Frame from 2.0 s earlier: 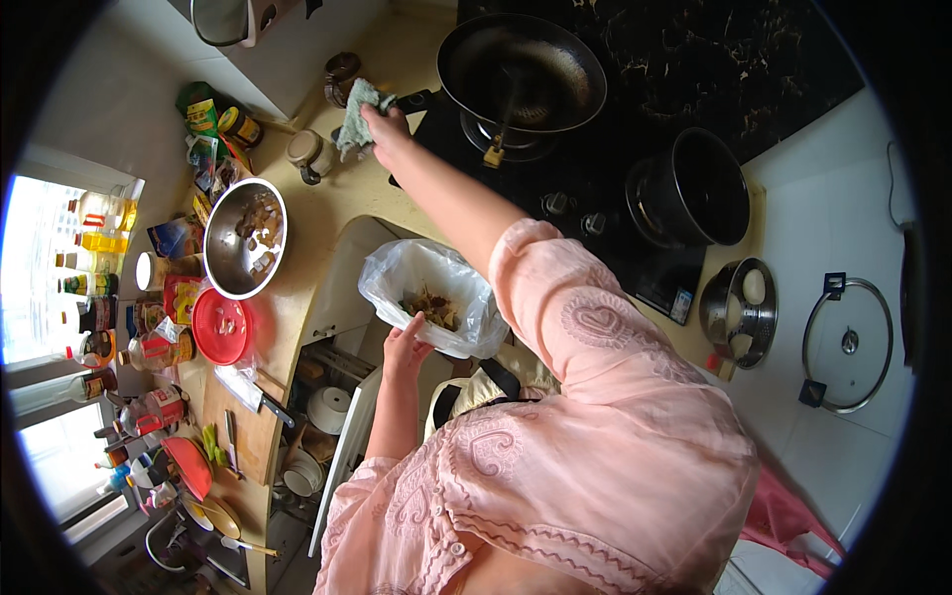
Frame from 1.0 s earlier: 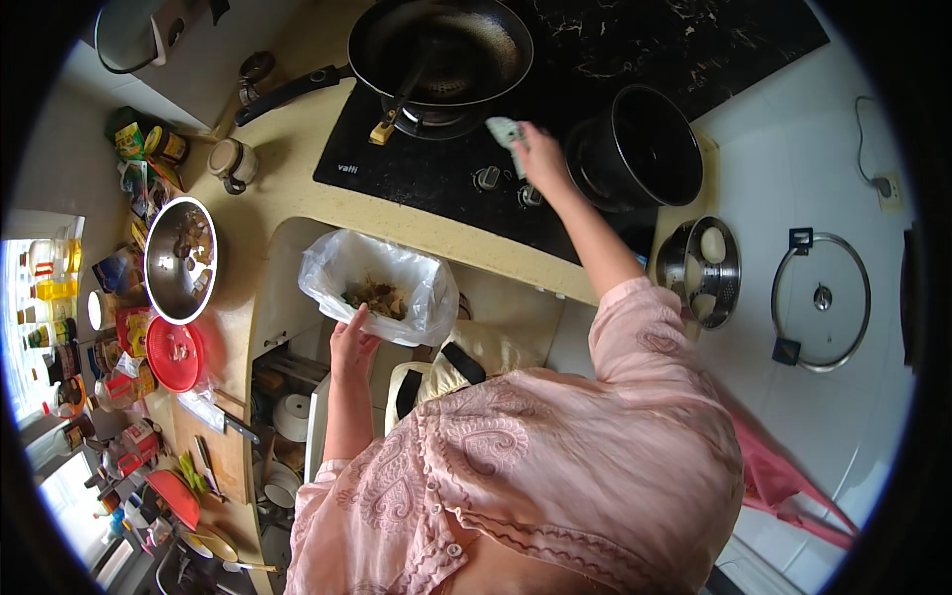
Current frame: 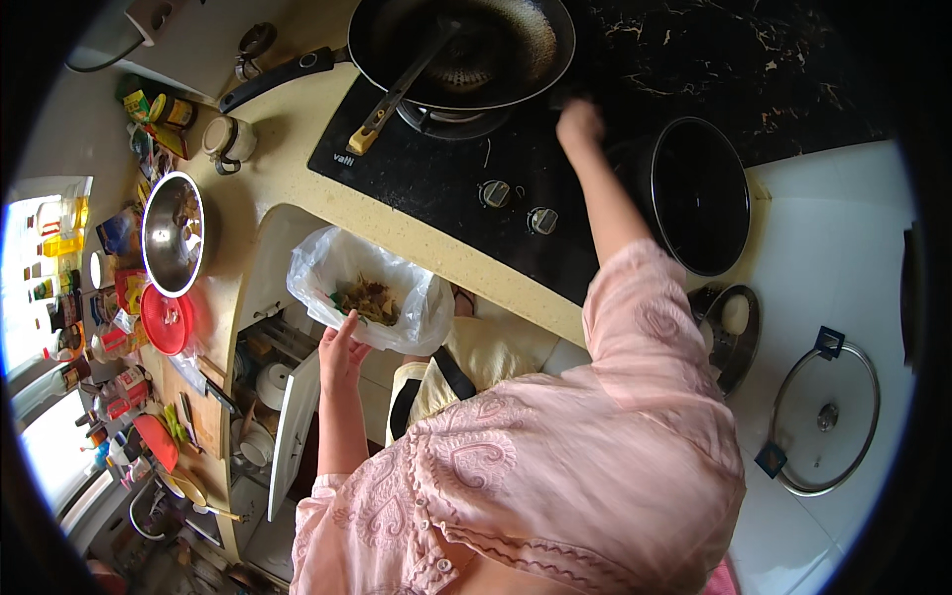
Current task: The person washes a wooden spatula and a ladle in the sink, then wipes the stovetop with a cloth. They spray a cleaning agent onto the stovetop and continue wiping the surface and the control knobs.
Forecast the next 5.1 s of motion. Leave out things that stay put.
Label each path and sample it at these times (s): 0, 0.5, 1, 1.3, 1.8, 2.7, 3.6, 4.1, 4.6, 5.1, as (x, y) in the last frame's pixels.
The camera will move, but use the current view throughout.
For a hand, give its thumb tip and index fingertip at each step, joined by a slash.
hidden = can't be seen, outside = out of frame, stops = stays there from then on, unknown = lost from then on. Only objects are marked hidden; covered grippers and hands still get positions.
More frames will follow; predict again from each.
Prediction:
pale green cleaning cloth: (562, 103) (482, 140) (440, 165) (434, 148) (408, 203) (397, 207) (398, 155) (369, 170) (351, 203) (363, 147)
white trash bin with plastic liner: (369, 293) (371, 292) (372, 293) (369, 291) (369, 291) (368, 285) (358, 281) (361, 280) (356, 280) (350, 277)
left hand: (352, 314)/(353, 313) (355, 309)/(356, 309) (359, 308)/(360, 309) (355, 308)/(358, 308) (355, 302)/(359, 304) (358, 296)/(362, 301) (348, 292)/(353, 296) stops
right hand: (569, 109)/(566, 109) (502, 146)/(490, 141) (452, 172)/(449, 164) (451, 155)/(438, 141) (429, 216)/(411, 198) (419, 217)/(401, 201) (409, 162)/(404, 153) (379, 173)/(384, 168) (378, 200)/(350, 193) (384, 156)/(364, 142)

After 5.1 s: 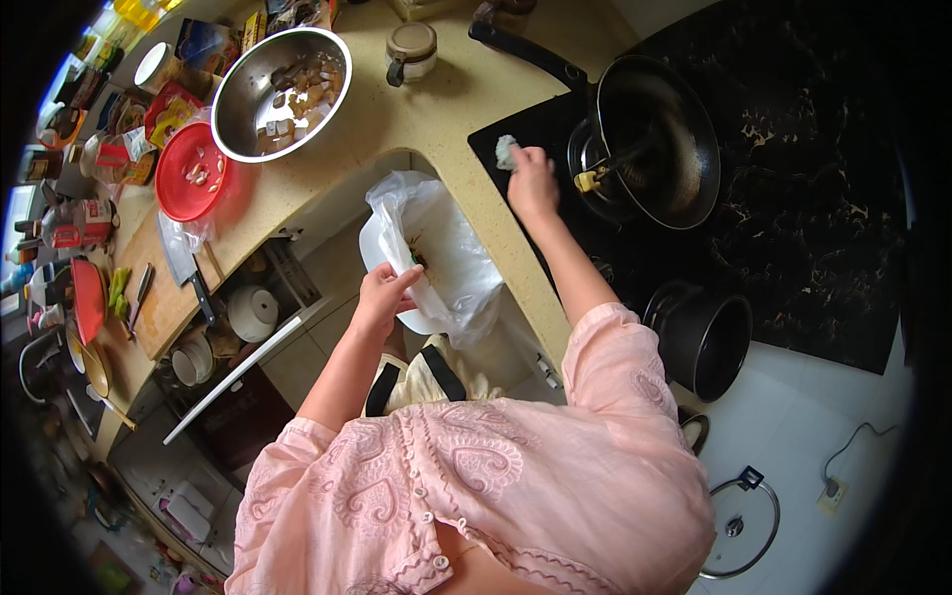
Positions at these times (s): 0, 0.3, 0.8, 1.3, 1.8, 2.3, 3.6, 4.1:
pale green cleaning cloth: (507, 152) (513, 120) (559, 95) (427, 184) (506, 123) (498, 123) (524, 100) (513, 107)
white trash bin with plastic liner: (430, 256) (428, 256) (430, 256) (419, 241) (416, 238) (418, 239) (422, 247) (412, 238)
left hand: (419, 269)/(416, 272) (416, 269)/(414, 271) (416, 279)/(414, 279) (402, 253)/(400, 256) (402, 251)/(399, 253) (407, 254)/(403, 257) (407, 260)/(404, 264) (395, 246)/(395, 249)
right hand: (520, 172)/(512, 148) (523, 137)/(525, 114) (571, 88)/(572, 94) (447, 196)/(431, 183) (524, 137)/(510, 116) (510, 135)/(500, 119) (533, 100)/(527, 97) (529, 113)/(517, 96)

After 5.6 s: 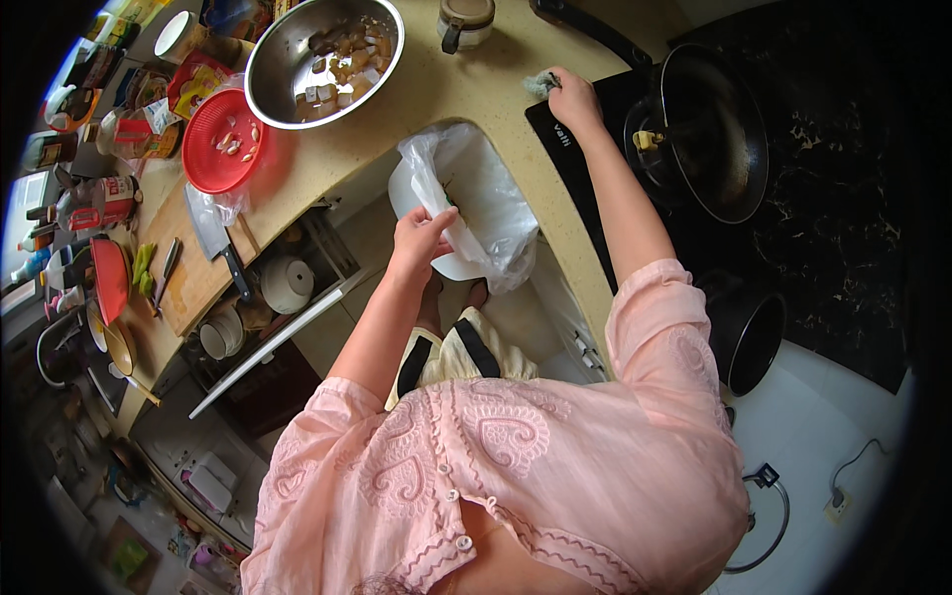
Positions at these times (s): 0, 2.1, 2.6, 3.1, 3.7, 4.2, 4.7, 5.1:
pale green cleaning cloth: (540, 85) (570, 206) (545, 221) (591, 225) (643, 193) (592, 198) (590, 215) (573, 227)
white trash bin with plastic liner: (461, 205) (491, 250) (489, 257) (497, 264) stops
left hand: (453, 211)/(451, 214) (474, 251)/(467, 257) (480, 261)/(473, 263) (479, 265)/(471, 265) (482, 266)/(475, 269) stops
right hand: (554, 87)/(543, 74) (573, 229)/(576, 207) (562, 244)/(560, 219) (590, 244)/(586, 223) (658, 209)/(653, 191) (616, 204)/(608, 186) (600, 236)/(596, 213) (582, 252)/(575, 231)

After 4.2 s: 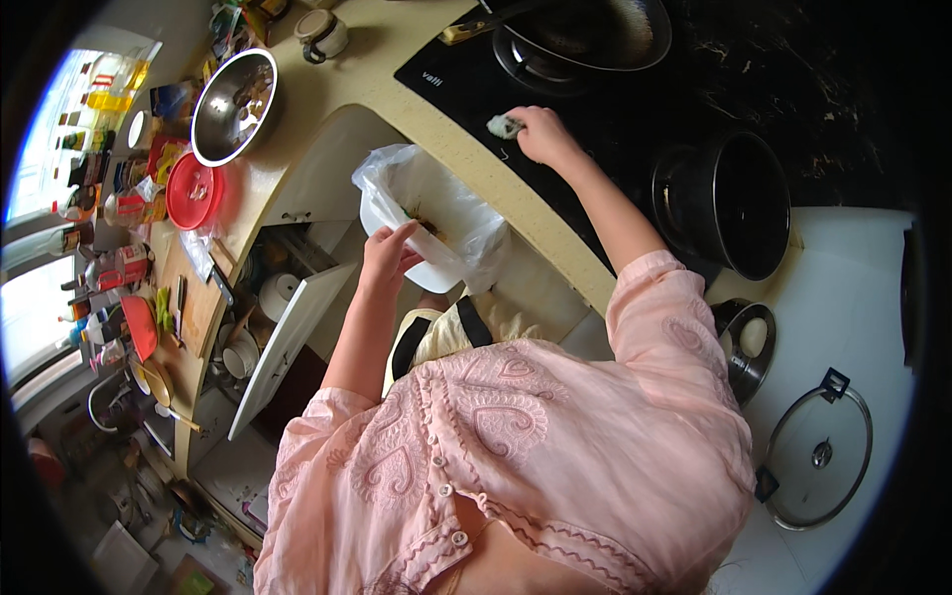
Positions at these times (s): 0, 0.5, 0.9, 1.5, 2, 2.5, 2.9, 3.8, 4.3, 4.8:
pale green cleaning cloth: (503, 126) (502, 142) (486, 158) (614, 110) (578, 174) (593, 166) (580, 169) (535, 199) (510, 218) (521, 205)
white trash bin with plastic liner: (428, 219) (428, 219) (431, 220) (442, 233) (456, 240) (460, 244) (463, 245) (467, 247) (461, 244) (458, 242)
left hand: (412, 221)/(413, 228) (415, 221)/(416, 227) (413, 223)/(413, 229) (426, 242)/(426, 248) (443, 248)/(445, 256) (452, 251)/(450, 259) (454, 253)/(452, 259) (461, 252)/(458, 257) (459, 252)/(456, 257) (453, 250)/(450, 255)
right hand: (529, 122)/(514, 110) (522, 158)/(507, 137) (506, 178)/(491, 161) (625, 122)/(617, 105) (601, 176)/(586, 167) (607, 178)/(599, 160) (601, 173)/(584, 159) (553, 216)/(544, 192) (522, 226)/(510, 206) (537, 220)/(534, 201)

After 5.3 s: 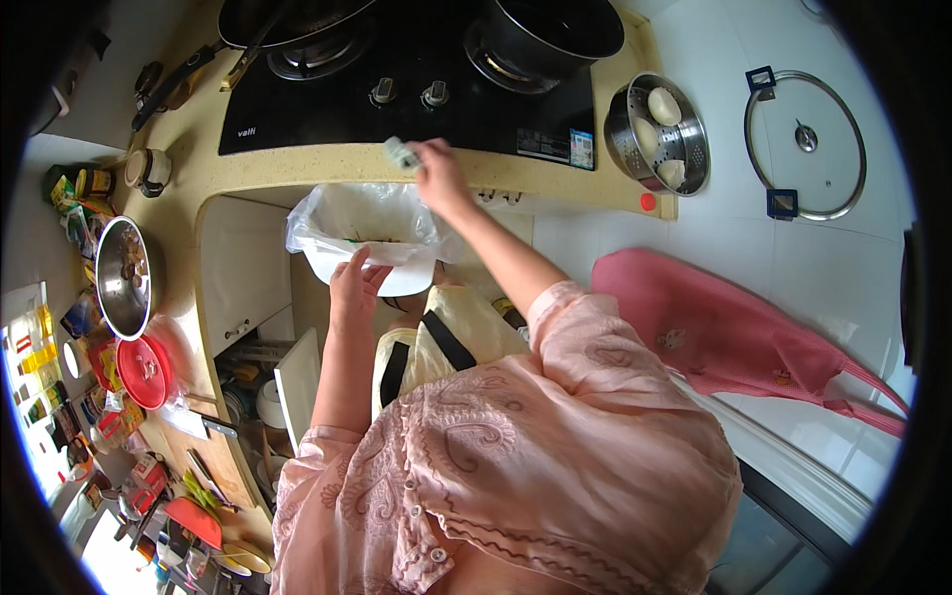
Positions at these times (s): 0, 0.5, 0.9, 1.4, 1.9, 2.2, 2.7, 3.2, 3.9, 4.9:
pale green cleaning cloth: (402, 155) (509, 109) (457, 135) (544, 169) (458, 162) (382, 189) (385, 174) (355, 132) (308, 133) (254, 93)
white trash bin with plastic liner: (367, 238) (408, 240) (412, 240) (423, 240) (418, 241) (400, 240) (373, 241) (348, 238) (297, 236) (282, 233)
left hand: (366, 248)/(365, 255) (405, 253)/(407, 257) (411, 254)/(412, 254) (422, 251)/(420, 253) (414, 250)/(413, 251) (399, 252)/(396, 254) (375, 250)/(376, 255) (347, 246)/(348, 253) (297, 248)/(300, 255) (284, 250)/(289, 251)
right hand: (428, 166)/(414, 148) (512, 123)/(509, 109) (463, 158)/(447, 145) (559, 184)/(549, 163) (473, 172)/(466, 159) (407, 185)/(390, 177) (404, 182)/(385, 172) (377, 147)/(358, 135) (323, 137)/(318, 132) (267, 89)/(253, 83)

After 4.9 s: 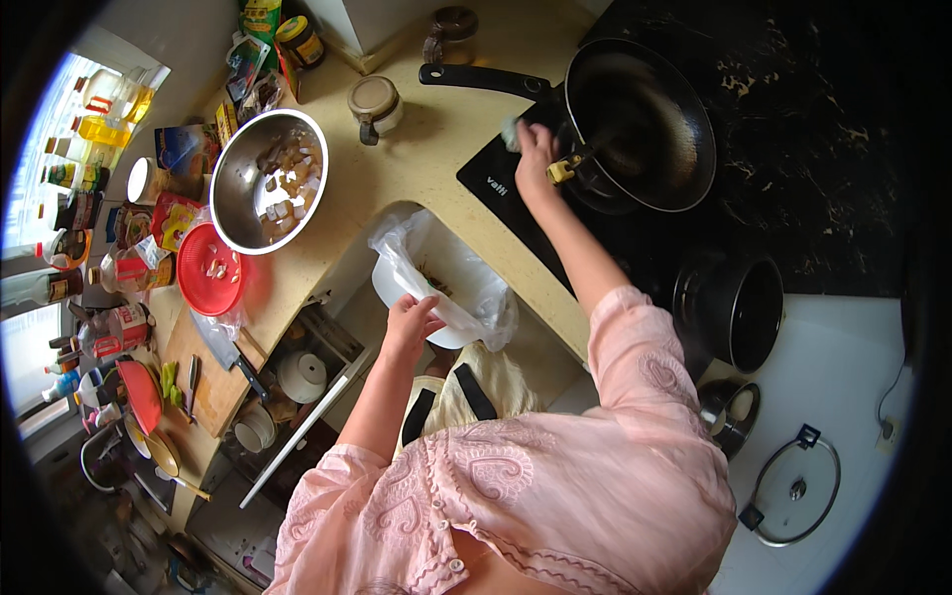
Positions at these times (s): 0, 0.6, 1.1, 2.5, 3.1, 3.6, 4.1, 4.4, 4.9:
pale green cleaning cloth: (513, 135) (473, 185) (431, 249) (469, 242) (425, 135) (419, 203) (409, 193) (443, 227) (494, 242)
white trash bin with plastic liner: (442, 280) (438, 279) (432, 280) (438, 274) (418, 271) (418, 270) (415, 276) (424, 273) (441, 276)
left hand: (433, 296)/(434, 297) (432, 291)/(432, 294) (430, 291)/(429, 293) (434, 282)/(433, 284) (412, 287)/(414, 289) (412, 282)/(414, 284) (410, 287)/(412, 288) (423, 284)/(422, 286) (433, 280)/(433, 280)
right hand: (526, 145)/(521, 126) (496, 197)/(480, 180) (451, 236)/(437, 226) (498, 240)/(481, 220) (435, 132)/(433, 132) (443, 200)/(419, 187) (435, 194)/(414, 185) (473, 231)/(451, 213) (509, 253)/(494, 232)

